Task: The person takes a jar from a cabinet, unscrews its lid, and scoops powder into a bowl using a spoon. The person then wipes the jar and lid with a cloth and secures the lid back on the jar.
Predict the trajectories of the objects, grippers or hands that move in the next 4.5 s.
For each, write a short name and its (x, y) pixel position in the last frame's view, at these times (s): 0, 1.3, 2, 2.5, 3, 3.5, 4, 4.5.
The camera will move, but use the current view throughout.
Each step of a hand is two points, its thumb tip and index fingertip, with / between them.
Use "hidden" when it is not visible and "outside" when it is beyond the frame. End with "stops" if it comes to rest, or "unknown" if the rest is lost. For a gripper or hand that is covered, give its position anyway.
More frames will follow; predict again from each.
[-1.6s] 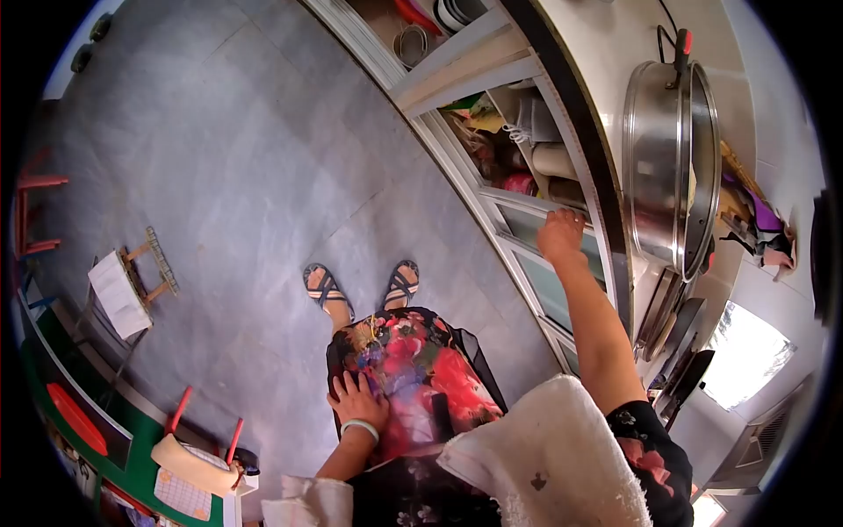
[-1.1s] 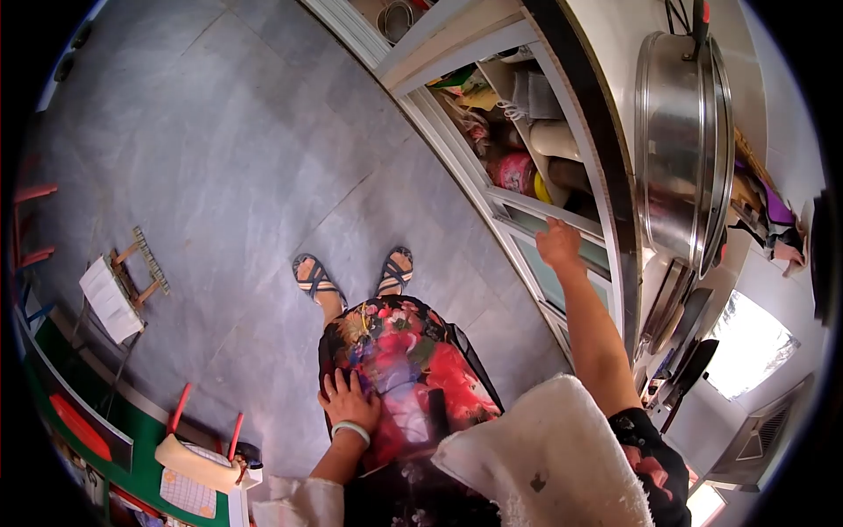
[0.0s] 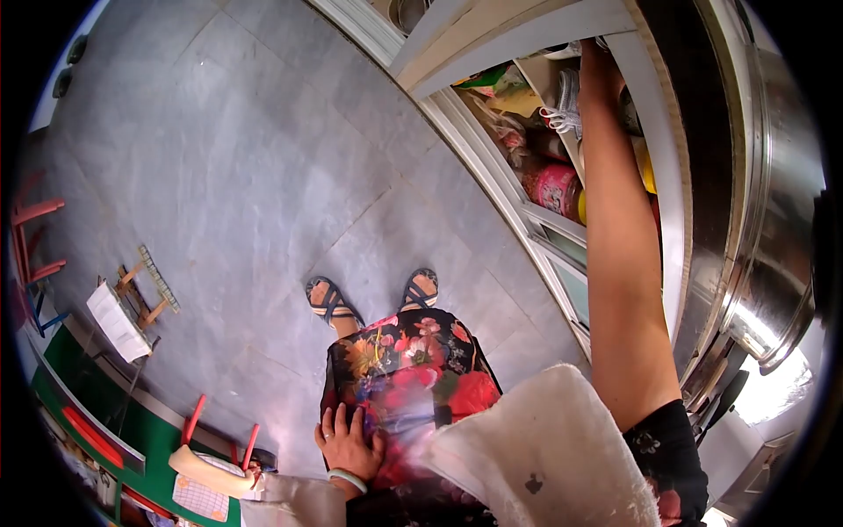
clear jar of white powder: (564, 50) (564, 50) (545, 92) (572, 58) (388, 296) (387, 321) (392, 308) (412, 307)
round silver jar lid: hidden hidden (589, 105) (610, 65) (400, 296) (396, 324) (396, 303) (417, 299)
silvery plastic pouch: (570, 92) (570, 92) (570, 92) (570, 92) (570, 92) (478, 162) (485, 185) (520, 161)
left hand: (377, 435)/(358, 410) (375, 436)/(356, 411) (374, 438)/(360, 413) (376, 437)/(356, 411) (408, 329)/(352, 273) (414, 340)/(383, 300) (416, 332)/(386, 291) (432, 331)/(399, 290)
right hand: (579, 19)/(604, 19) (645, 114)/(661, 100) (551, 121)/(605, 101) (569, 67)/(614, 61) (400, 332)/(419, 260) (482, 173)/(499, 176) (494, 187)/(506, 177) (540, 180)/(541, 173)

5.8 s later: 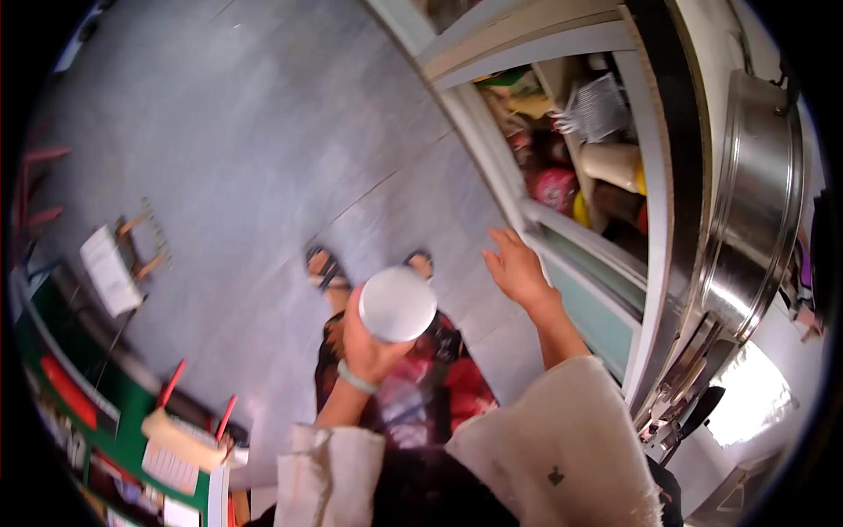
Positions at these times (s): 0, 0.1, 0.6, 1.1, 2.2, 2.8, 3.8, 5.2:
clear jar of white powder: (391, 314) (390, 321) outside outside outside (602, 516) outside outside
round silver jar lid: (398, 303) (398, 315) outside outside outside outside (639, 467) (653, 418)
left hand: (420, 331)/(381, 284) (413, 337)/(367, 293) outside/(604, 511) unknown
right hand: (488, 252)/(493, 231) (465, 306)/(469, 285) outside/(682, 473) outside outside outside/(608, 517) (646, 457)/(647, 454) (576, 419)/(575, 413)

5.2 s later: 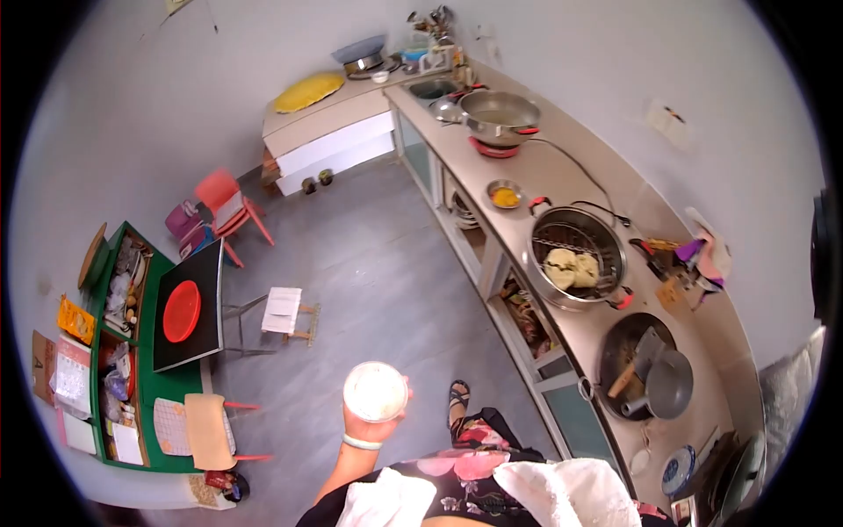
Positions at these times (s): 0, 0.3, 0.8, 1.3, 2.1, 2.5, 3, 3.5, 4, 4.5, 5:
clear jar of white powder: (375, 393) (293, 335) (247, 227) (282, 136) (297, 80) (305, 76) (319, 65) (326, 62) (333, 59) (345, 63) (350, 75)
long metal spoon: hidden hidden hidden hidden hidden hidden hidden (411, 11) (389, 22) (372, 68) (372, 87)
left hand: (349, 377)/(386, 372) (277, 330)/(306, 314) (234, 228)/(254, 218) (272, 136)/(288, 128) (291, 79)/(301, 76) (301, 75)/(310, 75) (315, 64)/(323, 66) (320, 61)/(328, 63) (331, 56)/(340, 60) (351, 58)/(359, 61) (363, 69)/(363, 75)
right hand: (549, 461)/(550, 460) (522, 376)/(520, 371) (429, 268)/(435, 274) (423, 204)/(427, 208) (373, 96)/(374, 97) (392, 30)/(393, 32) (410, 17)/(416, 16) (413, 5)/(414, 5) (392, 20)/(391, 19) (370, 72)/(370, 73) (362, 91)/(367, 95)

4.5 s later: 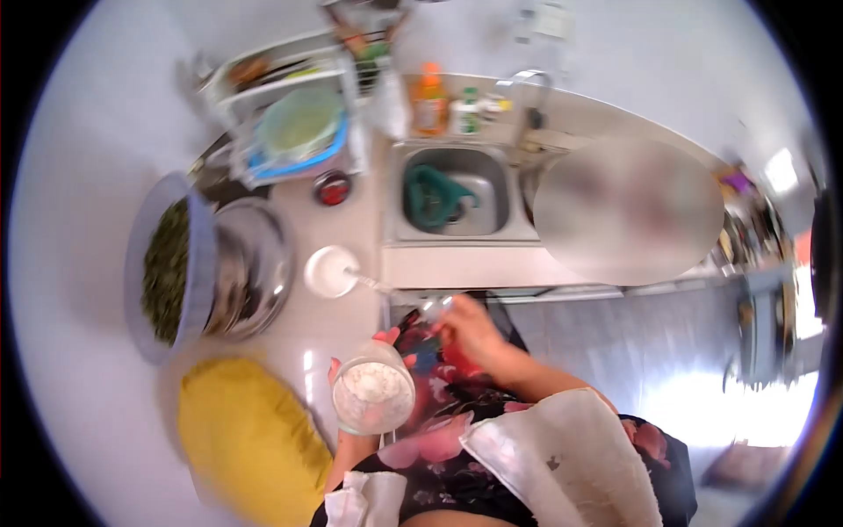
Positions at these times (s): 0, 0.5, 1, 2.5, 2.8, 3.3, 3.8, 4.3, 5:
clear jar of white powder: (373, 391) (571, 385) (697, 372) (774, 320) (782, 319) (787, 319) (786, 310) (786, 288) (781, 265)
long metal spoon: (399, 294) (567, 331) (693, 351) (792, 344) (795, 322) (796, 322) (796, 312) (796, 293) (794, 263)
left hand: (329, 355)/(377, 332) (560, 339)/(595, 347) (705, 343)/(706, 359) (776, 307)/(776, 315) (785, 303)/(783, 314) (791, 305)/(787, 313) (788, 296)/(786, 303) (786, 276)/(786, 284) (781, 261)/(780, 261)
right hand: (440, 312)/(438, 311) (582, 358)/(576, 349) (691, 383)/(687, 371) (795, 356)/(794, 353) (795, 334)/(796, 331) (795, 330)/(797, 327) (797, 315)/(797, 314) (798, 296)/(797, 295) (797, 263)/(796, 263)

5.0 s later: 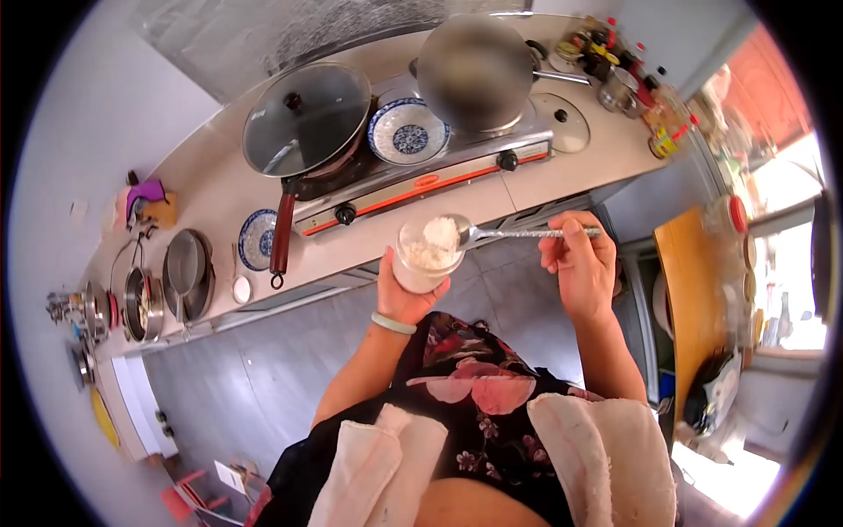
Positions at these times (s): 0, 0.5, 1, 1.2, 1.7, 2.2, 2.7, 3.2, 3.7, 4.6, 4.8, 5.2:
clear jar of white powder: (427, 254) (400, 210) (399, 205) (405, 216) (408, 222) (404, 228) (405, 227) (418, 230) (422, 226) (405, 211) stops
long metal spoon: (514, 233) (456, 123) (426, 113) (432, 112) (446, 112) (441, 115) (440, 114) (450, 162) (446, 181) (453, 107) (441, 116) (453, 122)
left hand: (390, 248)/(425, 236) (362, 210)/(394, 198) (376, 205)/(388, 191) (371, 217)/(397, 199) (397, 220)/(400, 208) (370, 230)/(394, 209) (364, 228)/(387, 204) (361, 223)/(396, 198) (366, 217)/(401, 198) (366, 219)/(392, 196) stops
right hand: (574, 220)/(555, 224) (486, 119)/(477, 121) (456, 134)/(446, 123) (458, 124)/(451, 116) (468, 109)/(460, 110) (455, 116)/(449, 116) (467, 124)/(460, 120) (506, 167)/(490, 154) (467, 174)/(460, 174) (482, 102)/(470, 104) (461, 115)/(453, 114) (485, 110)/(475, 114)

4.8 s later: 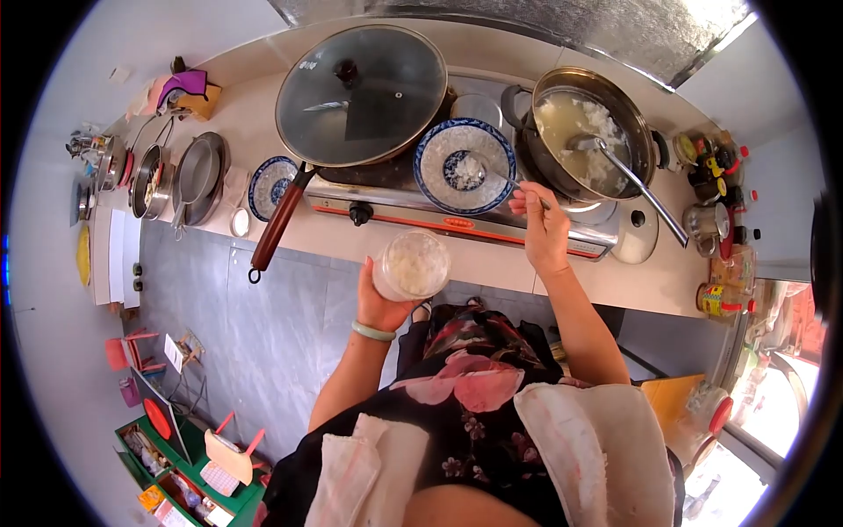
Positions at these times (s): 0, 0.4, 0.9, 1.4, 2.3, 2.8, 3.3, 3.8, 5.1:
clear jar of white powder: (411, 266) (406, 265) (409, 296) (354, 330) (237, 325) (235, 288) (235, 244) (237, 243) (233, 290)
long metal spoon: (506, 180) (516, 193) (430, 292) (354, 331) (224, 323) (230, 293) (235, 252) (261, 213) (261, 210)
left hand: (366, 257)/(407, 241) (362, 259)/(401, 242) (357, 282)/(400, 267) (307, 314)/(348, 297) (209, 316)/(233, 305) (210, 287)/(230, 275) (212, 247)/(231, 238) (214, 245)/(235, 236) (210, 290)/(230, 281)
right hand: (529, 194)/(522, 185) (559, 203)/(546, 198) (463, 314)/(454, 302) (377, 343)/(370, 335) (234, 317)/(233, 318) (246, 298)/(242, 293) (251, 266)/(248, 256) (266, 228)/(267, 217) (268, 232)/(266, 220)

